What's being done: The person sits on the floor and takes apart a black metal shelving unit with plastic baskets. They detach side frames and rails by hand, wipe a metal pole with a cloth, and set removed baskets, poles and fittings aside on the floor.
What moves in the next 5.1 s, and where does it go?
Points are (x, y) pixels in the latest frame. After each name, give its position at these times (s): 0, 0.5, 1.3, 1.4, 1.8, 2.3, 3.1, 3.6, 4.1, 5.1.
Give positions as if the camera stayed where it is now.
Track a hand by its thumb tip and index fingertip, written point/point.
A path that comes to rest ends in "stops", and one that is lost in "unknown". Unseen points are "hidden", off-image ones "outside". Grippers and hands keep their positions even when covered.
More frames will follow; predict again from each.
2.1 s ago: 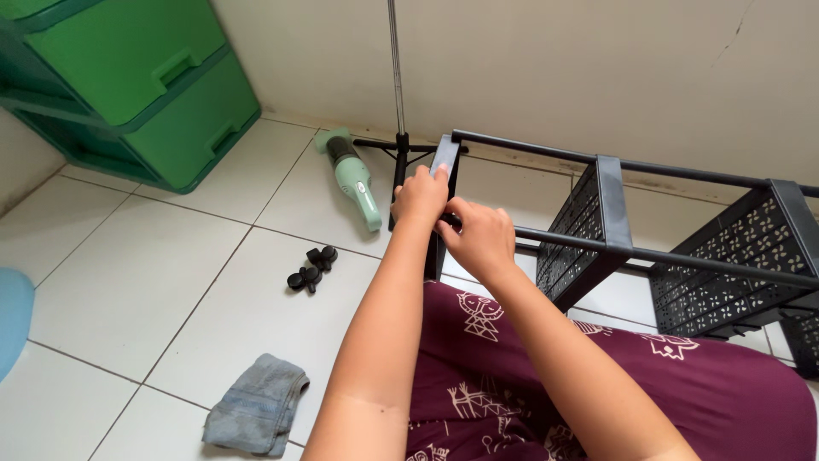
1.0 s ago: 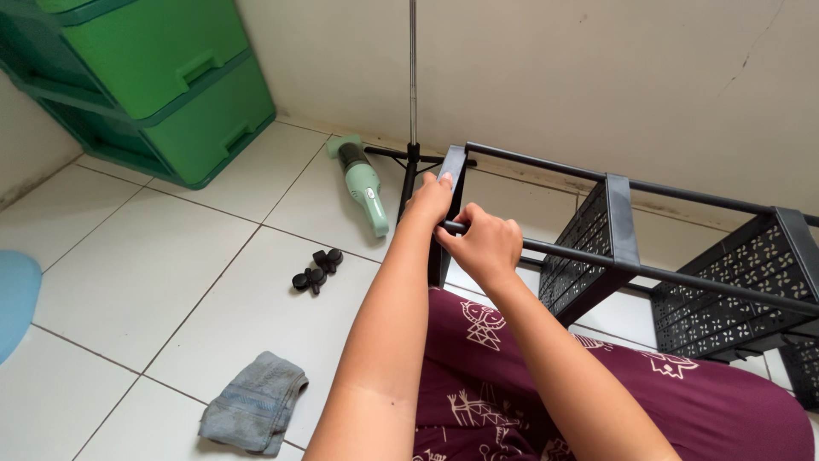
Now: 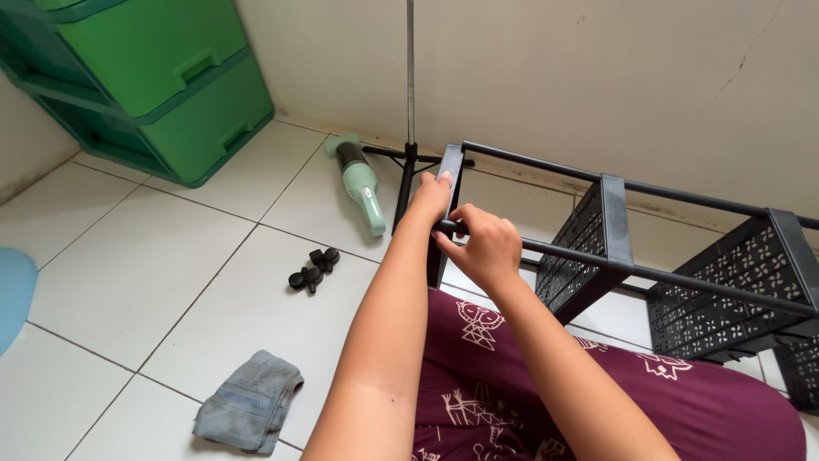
black metal shelving unit: (640, 278) (639, 273) (642, 250) (643, 252) (639, 245) (635, 244) (640, 240) (635, 259) (628, 262) (641, 271)
black perforated plastic basket: (443, 218) (445, 216) (449, 199) (450, 200) (452, 202) (450, 199) (456, 198) (457, 215) (455, 222) (446, 219)
short black metal pole: hidden (474, 247) (497, 246) (495, 246) (492, 257) (493, 258) (491, 282) (490, 298) (495, 307) (503, 288)
left hand: (444, 173)/(432, 178) (447, 171)/(434, 178) (453, 241)/(432, 212) (453, 243)/(435, 213) (461, 231)/(440, 206) (460, 234)/(435, 214) (459, 234)/(441, 205) (463, 236)/(444, 210) (444, 215)/(434, 230) (447, 223)/(434, 179)
right hand: (439, 234)/(455, 222) (485, 238)/(491, 221) (510, 188)/(507, 160) (517, 203)/(509, 170) (510, 298)/(521, 255) (504, 302)/(524, 301) (514, 290)/(536, 295) (518, 293)/(541, 298) (525, 283)/(546, 286) (544, 193)/(561, 197)

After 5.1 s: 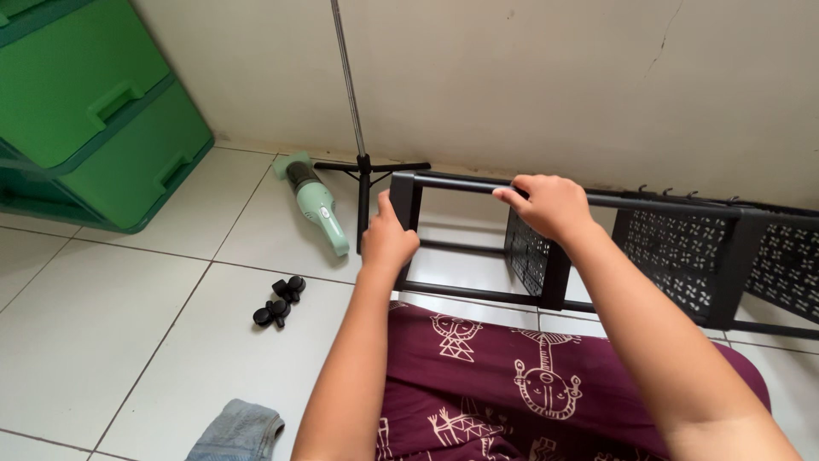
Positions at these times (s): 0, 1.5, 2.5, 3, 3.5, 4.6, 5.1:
short black metal pole: (471, 293) (479, 245) stops
left hand: (405, 235)/(385, 190) (411, 186)/(384, 186) stops
right hand: (495, 192)/(514, 191) (410, 239)/(421, 239) (402, 240)/(409, 237) (397, 240)/(407, 236) (393, 237)/(409, 238) (392, 236)/(408, 240) (394, 234)/(408, 231)

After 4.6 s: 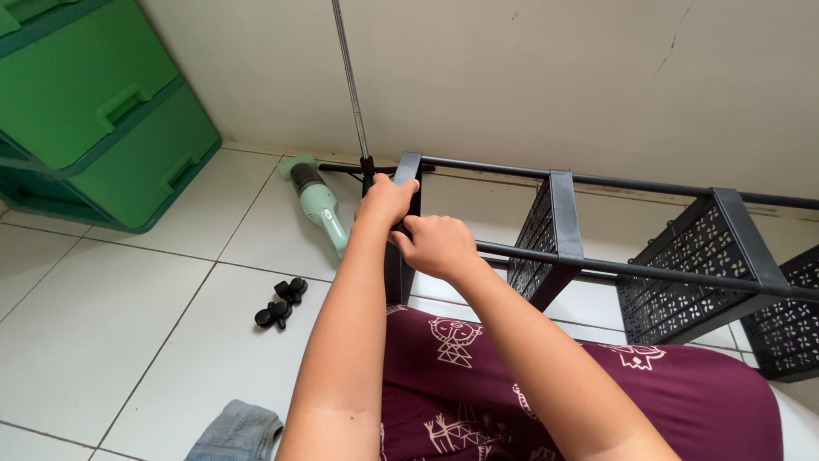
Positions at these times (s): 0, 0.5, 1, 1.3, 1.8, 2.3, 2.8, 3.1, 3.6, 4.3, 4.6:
black metal shelving unit: (607, 254) (605, 253) (603, 253) (603, 253) (603, 254) (588, 259) (585, 252) stops
short black metal pole: (482, 247) (480, 246) (479, 244) (480, 244) (477, 249) (460, 249) stops
left hand: (413, 184)/(383, 184) (413, 183)/(383, 183) (413, 183)/(384, 182) (411, 184)/(385, 180) (409, 186)/(380, 182) (413, 147)/(399, 158) (409, 148)/(402, 163) (408, 147)/(402, 162) (406, 149)/(398, 163) (400, 148)/(391, 164) (390, 147)/(379, 162)
right hand: (393, 236)/(409, 241) (395, 235)/(409, 231) (393, 234)/(409, 235) (389, 235)/(410, 237) (399, 211)/(418, 235) (427, 180)/(435, 160) (421, 164)/(424, 167) (420, 162)/(425, 165) (416, 165)/(420, 164) (412, 166)/(415, 159) (405, 165)/(412, 156)

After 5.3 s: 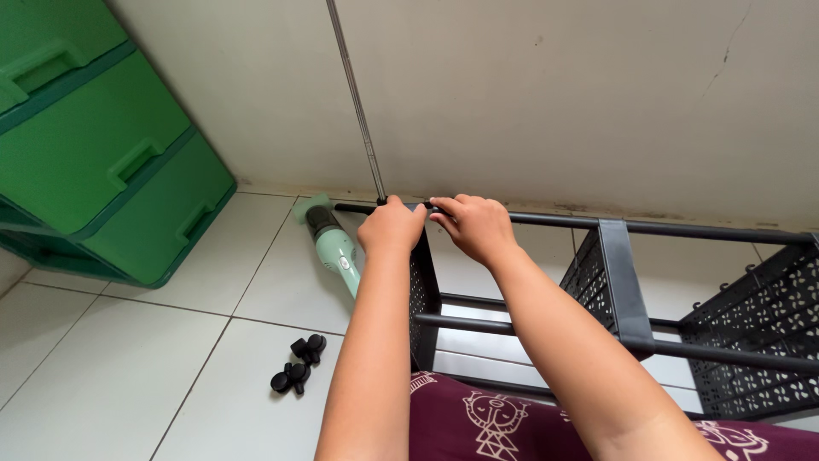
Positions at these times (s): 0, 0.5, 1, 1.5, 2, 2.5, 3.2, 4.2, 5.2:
black metal shelving unit: (653, 319) (653, 322) (520, 403) stops
black perforated plastic basket: (418, 284) (418, 286) (380, 303) (295, 364) (180, 410) (235, 391) (230, 400) stops
gray folded cloth: outside outside outside outside outside outside outside (351, 367) (351, 367)
left hand: (419, 207)/(395, 212) (418, 209)/(395, 216) (354, 228)/(336, 238) (215, 345)/(219, 360) outside outside outside (297, 415)/(281, 413) (380, 338)/(373, 323)
right hand: (432, 216)/(434, 203) (428, 232)/(416, 198) (375, 282)/(361, 229) (291, 375)/(268, 328) (288, 428)/(267, 390) (332, 422)/(309, 391) (330, 423)/(309, 391) (342, 388)/(336, 352) (375, 358)/(367, 316)

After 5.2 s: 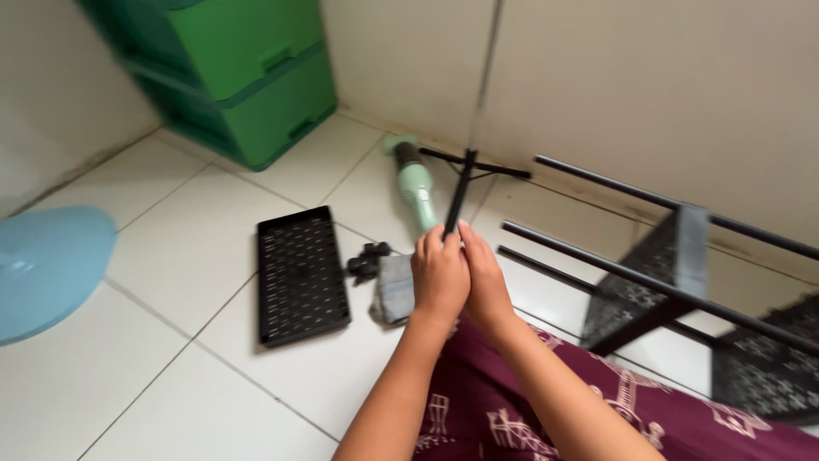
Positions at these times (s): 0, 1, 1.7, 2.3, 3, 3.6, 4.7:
black metal shelving unit: (704, 307) (768, 331) (761, 333) (752, 332) (748, 332) (743, 331) (679, 315)
short black metal pole: (576, 254) (566, 245) (563, 250) (565, 251) (571, 250) (566, 260) (503, 233)
left hand: (461, 248)/(458, 235) (649, 261)/(637, 262) (649, 262)/(618, 272) (649, 260)/(621, 267) (658, 259)/(631, 266) (652, 259)/(622, 268) (511, 237)/(501, 226)
right hand: (453, 261)/(459, 224) (654, 271)/(664, 255) (645, 291)/(668, 281) (646, 291)/(667, 276) (646, 288)/(663, 275) (645, 286)/(660, 277) (559, 267)/(568, 236)

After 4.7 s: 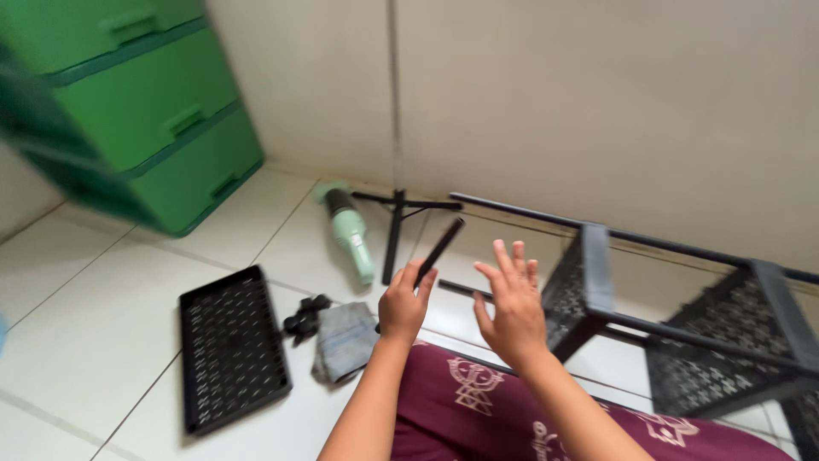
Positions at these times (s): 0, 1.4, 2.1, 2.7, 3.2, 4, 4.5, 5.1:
short black metal pole: (424, 269) (347, 301) (338, 309) stops
gray folded cloth: (344, 342) (374, 306) (383, 296) (440, 232) (444, 234) (444, 237) (442, 235) (428, 221)
left hand: (432, 271)/(423, 261) (356, 309)/(346, 306) (386, 303)/(373, 302) (425, 227)/(411, 225) (436, 249)/(434, 245) (450, 248)/(450, 241) (446, 239)/(441, 229) (398, 201)/(417, 198)
right hand: (477, 296)/(479, 265) (381, 313)/(384, 296) (393, 292)/(397, 277) (449, 254)/(459, 240) (462, 264)/(470, 253) (471, 254)/(466, 260) (472, 242)/(467, 245) (453, 260)/(453, 255)

